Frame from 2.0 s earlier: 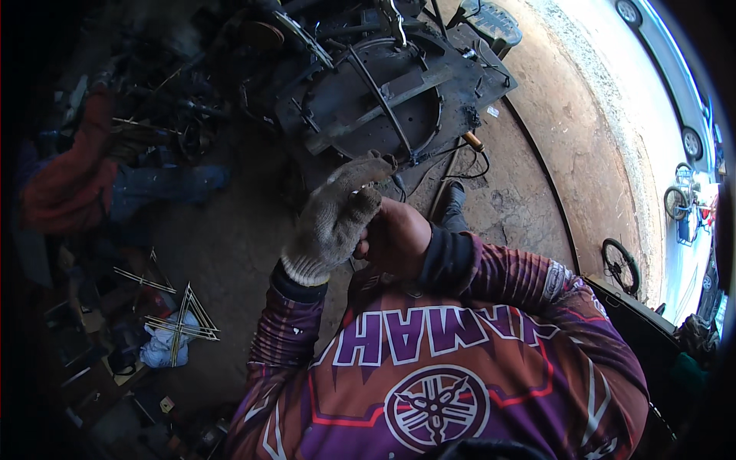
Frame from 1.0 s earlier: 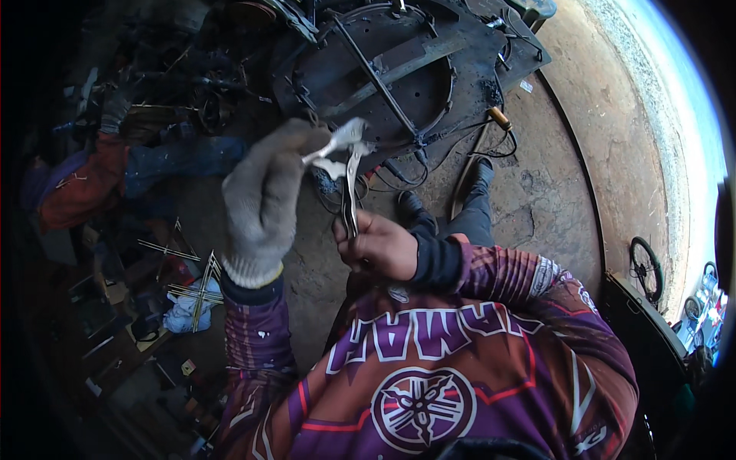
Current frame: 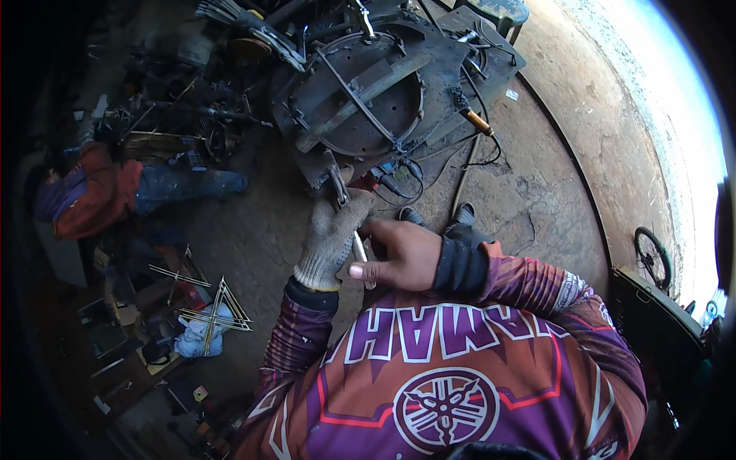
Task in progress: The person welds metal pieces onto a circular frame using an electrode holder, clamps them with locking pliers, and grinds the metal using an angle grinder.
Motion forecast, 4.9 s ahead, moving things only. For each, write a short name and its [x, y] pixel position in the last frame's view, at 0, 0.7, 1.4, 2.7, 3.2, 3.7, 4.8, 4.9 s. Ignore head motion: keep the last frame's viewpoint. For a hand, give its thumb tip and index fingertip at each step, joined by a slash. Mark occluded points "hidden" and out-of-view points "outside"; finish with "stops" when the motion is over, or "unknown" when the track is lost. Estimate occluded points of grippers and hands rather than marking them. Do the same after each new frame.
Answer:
silver locking pliers: [348, 214] [352, 179] [346, 172] [348, 156] [329, 158] [307, 102] [293, 113] [293, 110]
left hand: [365, 196]/[351, 175] [339, 138]/[335, 129] [354, 96]/[373, 96] [342, 156]/[354, 142] [333, 160]/[351, 154] [279, 91]/[349, 82] [257, 96]/[328, 62] [259, 97]/[326, 62]
right hand: [355, 274]/[371, 237] [340, 200]/[341, 177] [333, 180]/[329, 171] [331, 163]/[333, 155] [337, 183]/[333, 176] [343, 170]/[313, 180] [343, 181]/[322, 187] [342, 179]/[328, 185]

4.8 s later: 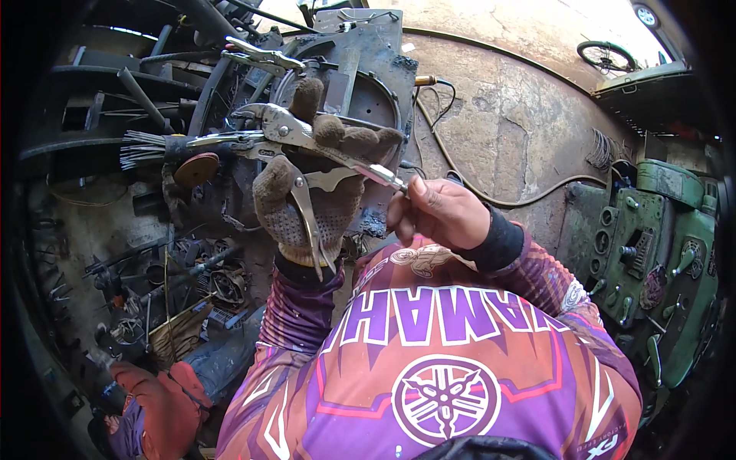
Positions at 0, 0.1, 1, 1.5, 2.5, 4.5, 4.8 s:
silver locking pliers: [314, 161] [311, 159] [332, 166] [388, 201] [371, 176] [348, 177] [339, 167]
left hand: [270, 167]/[308, 93] [272, 166]/[306, 94] [317, 159]/[348, 113] [390, 169]/[376, 160] [338, 126]/[350, 110] [338, 170]/[354, 120] [351, 162]/[373, 134]
right hand: [408, 185]/[389, 210] [404, 184]/[393, 203] [391, 224]/[396, 198] [376, 233]/[352, 221] [358, 205]/[350, 203] [430, 178]/[443, 177] [425, 190]/[413, 171]

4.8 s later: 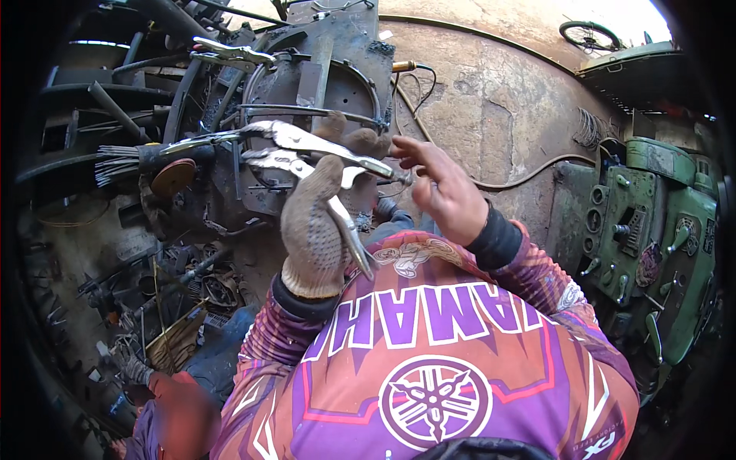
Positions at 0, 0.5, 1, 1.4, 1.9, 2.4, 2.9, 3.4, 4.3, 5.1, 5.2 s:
silver locking pliers: [315, 163] [355, 190] [352, 183] [348, 168] [346, 169] [338, 171] [338, 173] [337, 173] [341, 175] [333, 179] [333, 178]
left hand: [328, 157]/[350, 125] [366, 204]/[368, 174] [351, 161]/[344, 157] [348, 166]/[349, 153] [318, 137]/[313, 120] [302, 121]/[318, 103] stops
right hand: [410, 182]/[396, 161] [359, 234]/[337, 205] [356, 192]/[324, 199] [344, 199]/[326, 195] [328, 215]/[322, 199] [322, 216]/[320, 192] [322, 222]/[323, 191] [320, 224]/[320, 202] [324, 229]/[313, 200] [315, 229]/[309, 201] [314, 230]/[310, 203]

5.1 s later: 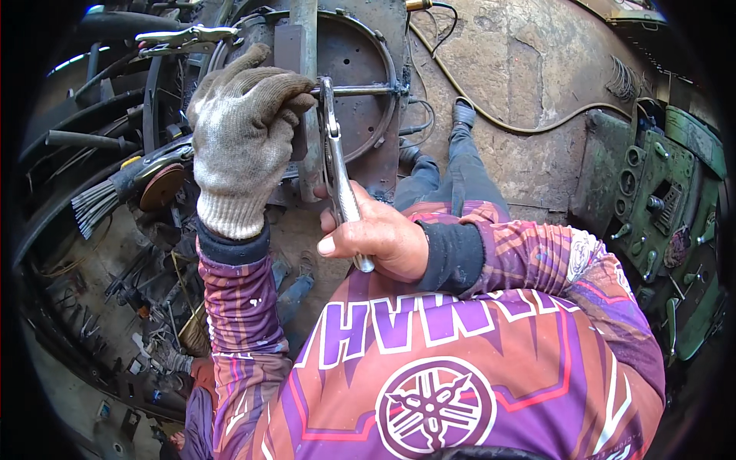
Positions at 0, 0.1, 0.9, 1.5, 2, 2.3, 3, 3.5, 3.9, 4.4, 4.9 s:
silver locking pliers: [339, 170] [339, 168] [334, 169] [335, 168] [335, 167] [334, 168] [332, 157] [332, 155] [330, 158] [331, 161] [331, 166]
left hand: [298, 101]/[302, 79] [291, 101]/[299, 79] [279, 105]/[295, 82] [285, 102]/[299, 81] [304, 121]/[298, 89] [317, 175]/[299, 160] [351, 179]/[357, 172] [353, 187]/[360, 175] [348, 198]/[357, 171] [347, 205]/[357, 185] [344, 208]/[354, 184]
right hand: [323, 247]/[315, 196] [323, 248]/[316, 198] [314, 247]/[312, 197] [318, 253]/[313, 201] [315, 245]/[313, 196] [319, 235]/[301, 193] [315, 251]/[300, 201] [317, 242]/[304, 209] [313, 261]/[291, 239] [320, 258]/[299, 235] [350, 255]/[329, 247]

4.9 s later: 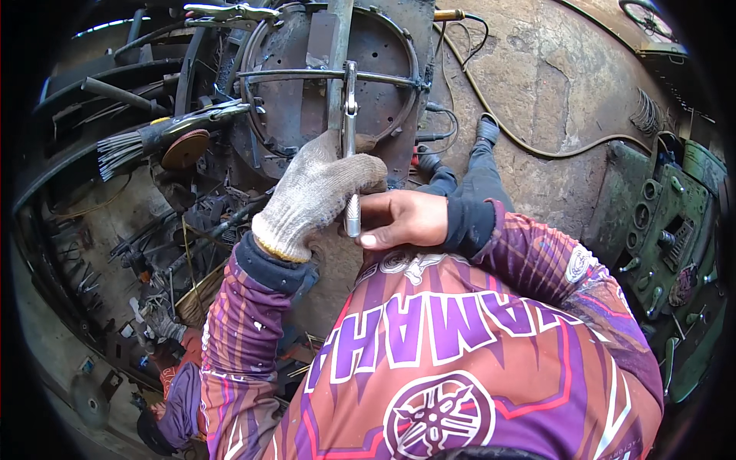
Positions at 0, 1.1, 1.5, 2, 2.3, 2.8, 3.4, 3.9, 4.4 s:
left hand: [356, 189]/[369, 168] [357, 190]/[372, 166] [354, 185]/[368, 163] [358, 187]/[371, 160] [358, 182]/[368, 166] [367, 163]/[370, 161] [304, 179]/[300, 160] [300, 75]/[285, 51] [299, 77]/[280, 58]
right hand: [356, 233]/[337, 226] [341, 226]/[332, 227] [335, 226]/[337, 224] [311, 236]/[293, 209] [320, 229]/[309, 219] [318, 227]/[316, 220] [451, 180]/[446, 168] [507, 156]/[508, 147] [566, 135]/[568, 137]

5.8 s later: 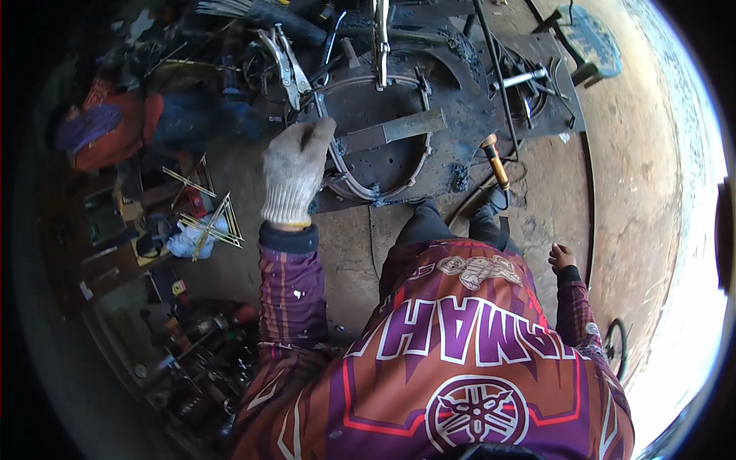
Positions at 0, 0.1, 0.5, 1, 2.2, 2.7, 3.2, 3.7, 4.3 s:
left hand: [328, 124]/[318, 135] [330, 117]/[320, 128] [329, 112]/[321, 127] [329, 119]/[324, 126] [273, 142]/[276, 127] [316, 88]/[316, 75] [307, 84]/[306, 72] [319, 125]/[309, 138] [339, 108]/[346, 129]
right hand: [551, 241]/[549, 244] [559, 228]/[557, 230] [547, 204]/[547, 207] [555, 181]/[556, 183] [528, 162]/[532, 154] [525, 194]/[531, 188] [506, 204]/[516, 197] [509, 208]/[519, 203] [554, 194]/[556, 191]

